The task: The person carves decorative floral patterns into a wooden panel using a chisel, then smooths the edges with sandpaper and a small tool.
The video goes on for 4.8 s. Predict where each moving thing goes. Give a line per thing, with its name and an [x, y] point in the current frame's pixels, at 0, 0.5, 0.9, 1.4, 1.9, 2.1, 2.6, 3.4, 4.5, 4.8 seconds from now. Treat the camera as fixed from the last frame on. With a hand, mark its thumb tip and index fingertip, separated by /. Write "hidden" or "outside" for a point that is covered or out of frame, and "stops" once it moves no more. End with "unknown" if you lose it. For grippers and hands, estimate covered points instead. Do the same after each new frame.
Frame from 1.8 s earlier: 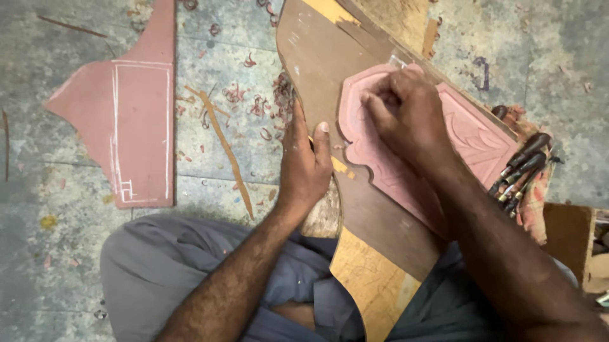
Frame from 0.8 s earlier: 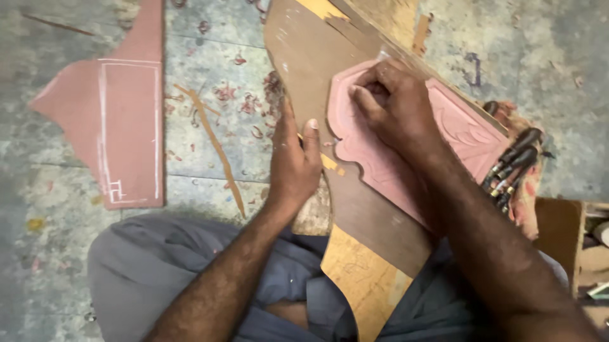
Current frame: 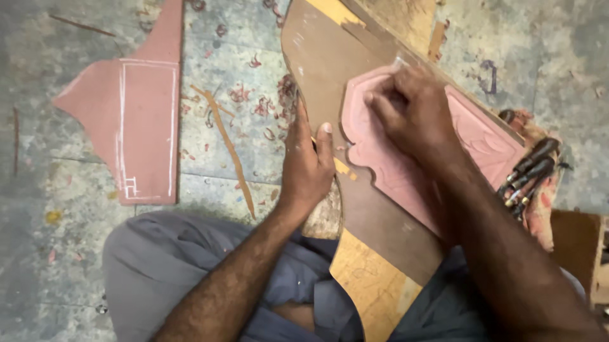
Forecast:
pink carved floral panel: [431, 148] [428, 147] [429, 149] [431, 151] [426, 147] [428, 148] [428, 148] [434, 150] [420, 153] [433, 164]
brown and yellow wooden backing board: [367, 177] [363, 176] [365, 179] [367, 179] [365, 175] [365, 176] [363, 177] [368, 177] [362, 177] [375, 188]
small piece of sandpaper: [370, 94] [369, 106] [375, 98] [378, 100] [399, 94] [386, 91] [367, 94] hidden [465, 68] [528, 148]
left hand: [327, 128]/[299, 95] [323, 127]/[296, 99] [325, 130]/[298, 101] [326, 128]/[298, 100] [324, 126]/[296, 99] [325, 127]/[296, 99] [323, 127]/[296, 98] [328, 129]/[299, 98] [322, 130]/[297, 97] [342, 140]/[317, 99]
right hand: [370, 96]/[382, 96] [370, 109]/[383, 107] [373, 99]/[393, 98] [378, 102]/[389, 101] [405, 96]/[401, 91] [392, 96]/[387, 88] [371, 98]/[367, 90] [374, 104]/[375, 96] [474, 70]/[466, 67] [536, 153]/[532, 145]

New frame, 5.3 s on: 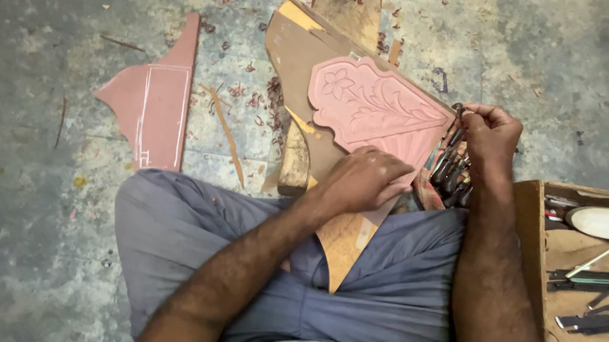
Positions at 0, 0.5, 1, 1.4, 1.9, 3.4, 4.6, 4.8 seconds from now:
pink carved floral panel: [379, 116] [373, 127] [357, 142] [346, 149] [358, 140] [358, 135] stops
brown and yellow wooden backing board: [339, 143] [333, 151] [311, 156] [300, 161] [309, 157] [313, 150] stops
small piece of sandpaper: [462, 112] [436, 118] [447, 118] [356, 139] [309, 132] [302, 112] [302, 109] [308, 122]
left hand: [403, 191]/[407, 172] [363, 258]/[380, 204] [302, 252]/[323, 227] [299, 259]/[316, 232] [285, 93]/[278, 79] [286, 94]/[280, 77] stops
right hand: [467, 115]/[465, 108] [440, 119]/[442, 111] [449, 118]/[450, 113] [360, 144]/[360, 138] [309, 132]/[316, 131] [305, 114]/[311, 115] [307, 116]/[313, 117] [309, 124]/[315, 124]

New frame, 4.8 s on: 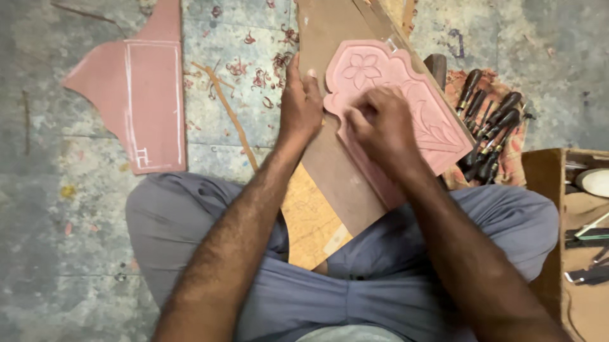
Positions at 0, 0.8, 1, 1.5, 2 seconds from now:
small piece of sandpaper: [348, 110] [339, 98] [352, 121] [344, 105] [330, 103]
right hand: [350, 113]/[356, 113] [345, 103]/[353, 102] [352, 118]/[360, 118] [349, 108]/[355, 106] [342, 94]/[349, 100]

